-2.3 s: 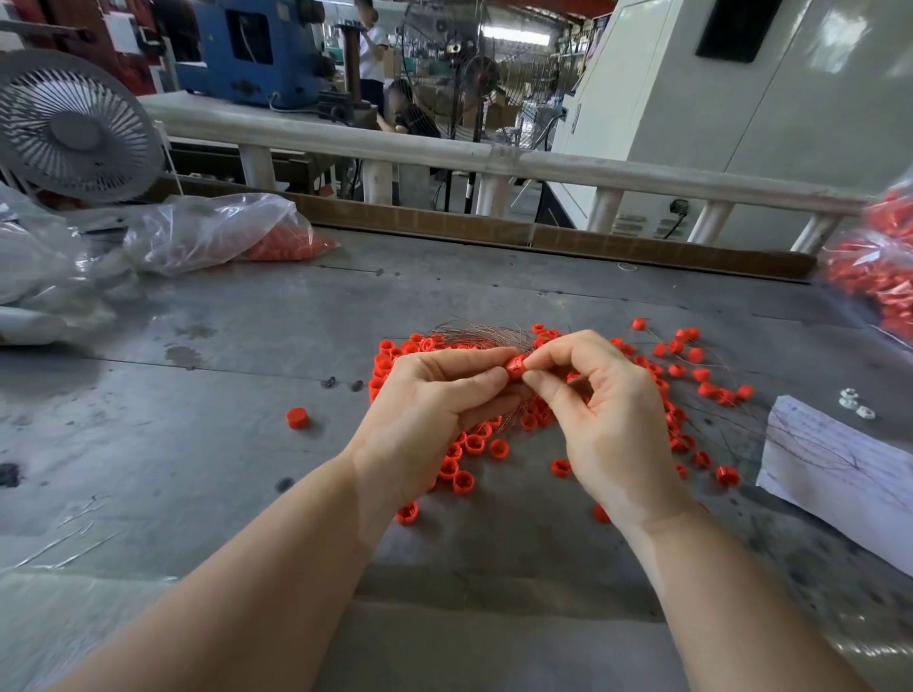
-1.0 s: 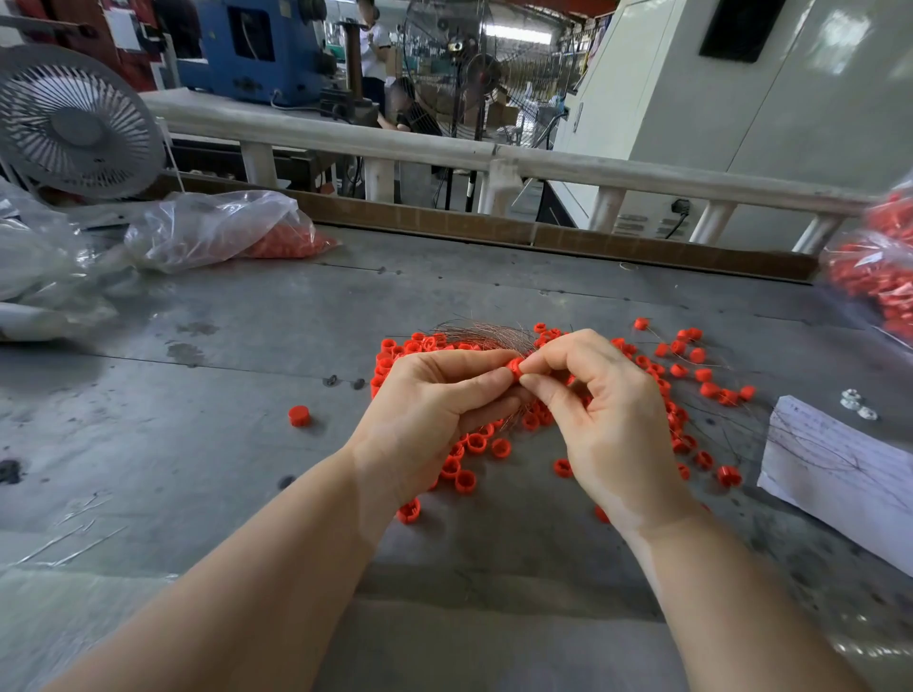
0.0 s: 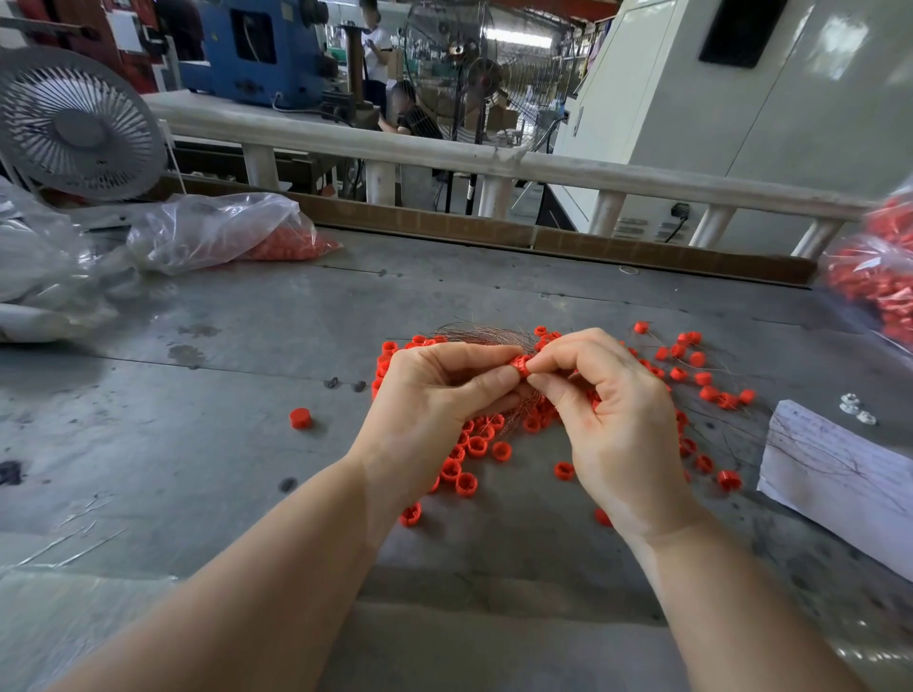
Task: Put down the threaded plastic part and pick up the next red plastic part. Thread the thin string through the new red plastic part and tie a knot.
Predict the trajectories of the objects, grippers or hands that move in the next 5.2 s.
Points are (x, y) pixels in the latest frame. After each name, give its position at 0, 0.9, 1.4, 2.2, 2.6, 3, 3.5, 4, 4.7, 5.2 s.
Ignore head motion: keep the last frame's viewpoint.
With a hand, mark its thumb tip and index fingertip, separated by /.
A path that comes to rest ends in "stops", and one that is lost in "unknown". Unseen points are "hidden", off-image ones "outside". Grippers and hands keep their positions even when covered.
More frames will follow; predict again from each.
right hand: (534, 368)/(528, 371) (529, 376)/(524, 380) (525, 381)/(518, 382) (531, 370)/(527, 371) (531, 368)/(526, 371) (534, 368)/(527, 372) (529, 370)/(524, 375) (532, 368)/(523, 371) (528, 371)/(526, 366) (527, 367)/(533, 349)

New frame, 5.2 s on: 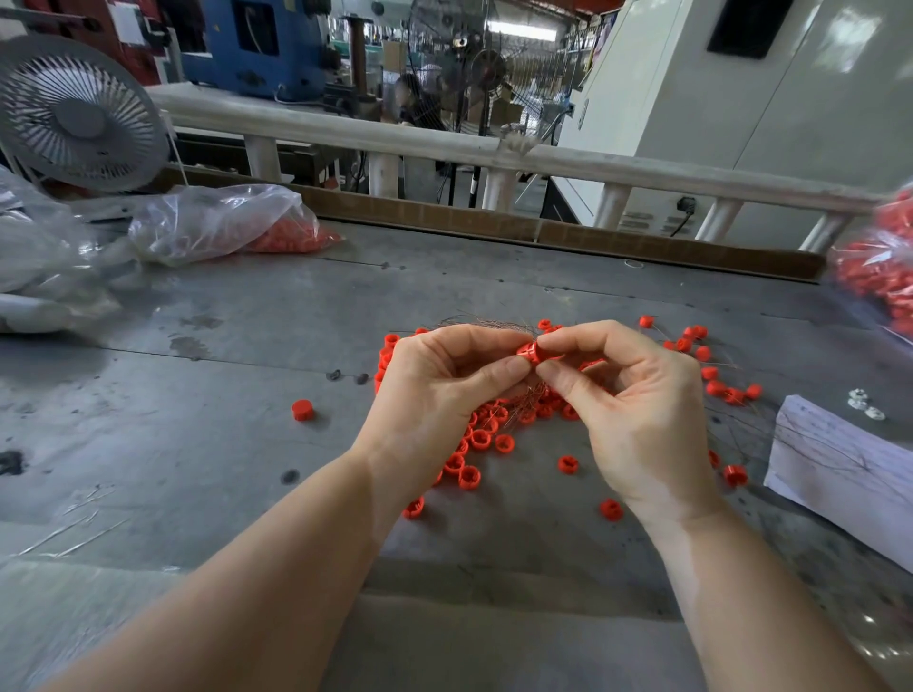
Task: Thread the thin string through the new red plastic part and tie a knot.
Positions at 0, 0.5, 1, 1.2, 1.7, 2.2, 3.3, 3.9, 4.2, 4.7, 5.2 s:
left hand: (531, 367)/(541, 343) (528, 369)/(538, 349) (535, 366)/(543, 347) (532, 368)/(552, 348) (519, 367)/(544, 358) (524, 377)/(541, 376) (531, 367)/(543, 354) stops
right hand: (532, 359)/(538, 340) (536, 360)/(528, 343) (535, 358)/(528, 348) (527, 364)/(531, 345) (531, 363)/(523, 336) (533, 374)/(527, 355) (528, 364)/(521, 343) (530, 362)/(532, 338) stops

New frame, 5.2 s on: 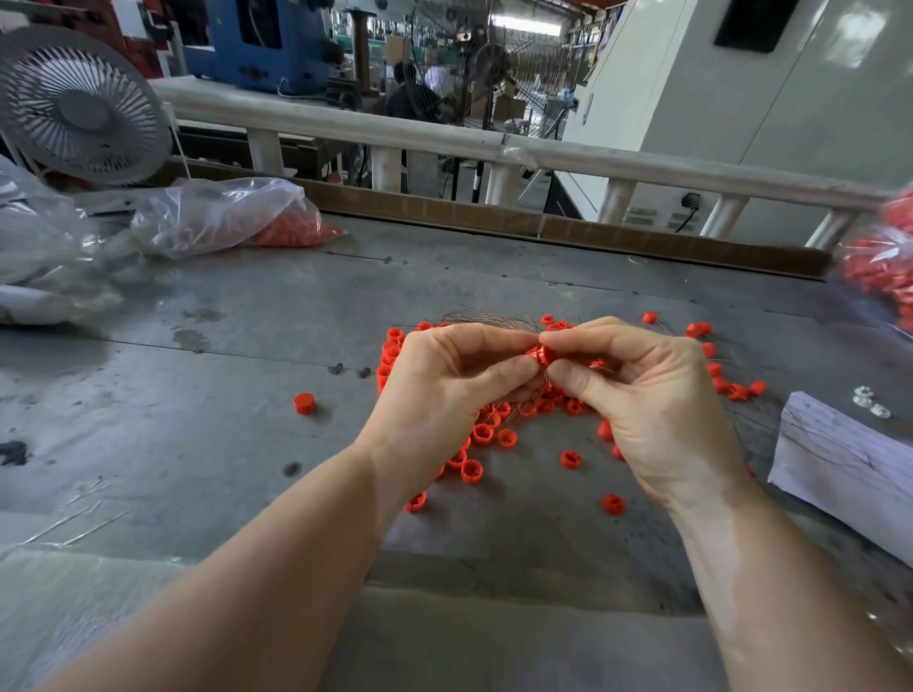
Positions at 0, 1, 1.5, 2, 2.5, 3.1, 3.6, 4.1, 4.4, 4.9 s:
left hand: (534, 367)/(548, 345) (535, 367)/(550, 346) (535, 358)/(540, 334) (535, 358)/(535, 339) (534, 358)/(542, 337) (534, 362)/(543, 341) (531, 371)/(547, 352) (531, 363)/(538, 346) (526, 359)/(533, 342) (525, 366)/(531, 352)
right hand: (544, 368)/(536, 337) (531, 364)/(532, 334) (532, 359)/(538, 332) (540, 353)/(546, 337) (533, 359)/(547, 346) (535, 360)/(537, 348) (535, 369)/(535, 361) (535, 352)/(536, 346) (539, 353)/(530, 339) (542, 354)/(531, 348)

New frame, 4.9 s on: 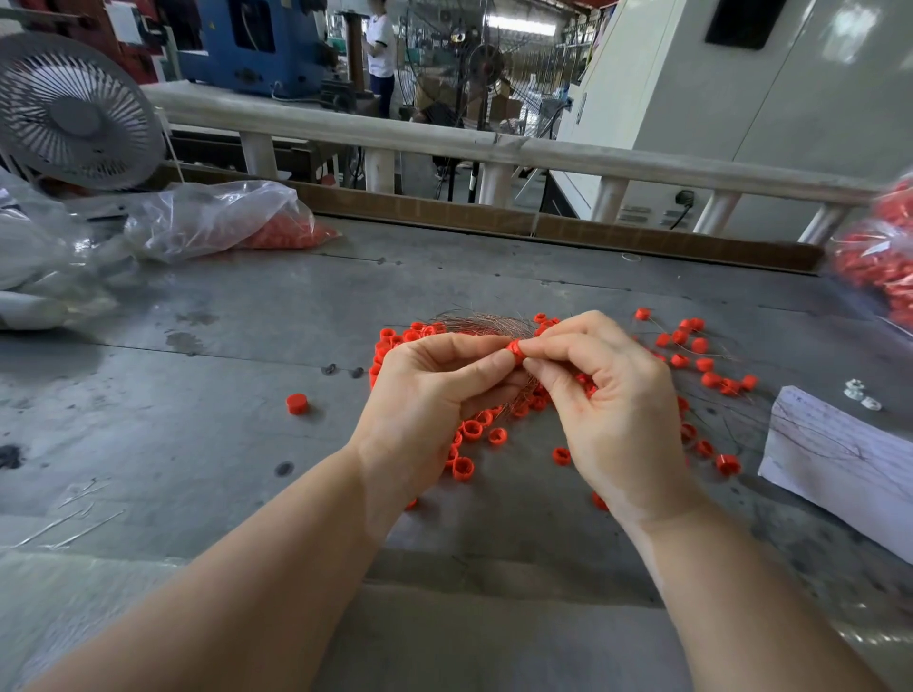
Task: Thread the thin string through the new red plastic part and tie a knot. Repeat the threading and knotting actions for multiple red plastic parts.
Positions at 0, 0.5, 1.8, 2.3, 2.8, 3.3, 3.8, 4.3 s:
red plastic insert with thin string: (521, 351) (525, 355) (536, 340) (538, 337) (534, 339) (535, 338) (544, 333) (544, 333)
right hand: (531, 351)/(519, 346) (525, 363)/(524, 358) (529, 340)/(543, 336) (529, 342)/(541, 338) (524, 343)/(532, 338) (529, 344)/(531, 339) (544, 337)/(538, 332) (547, 331)/(537, 339)

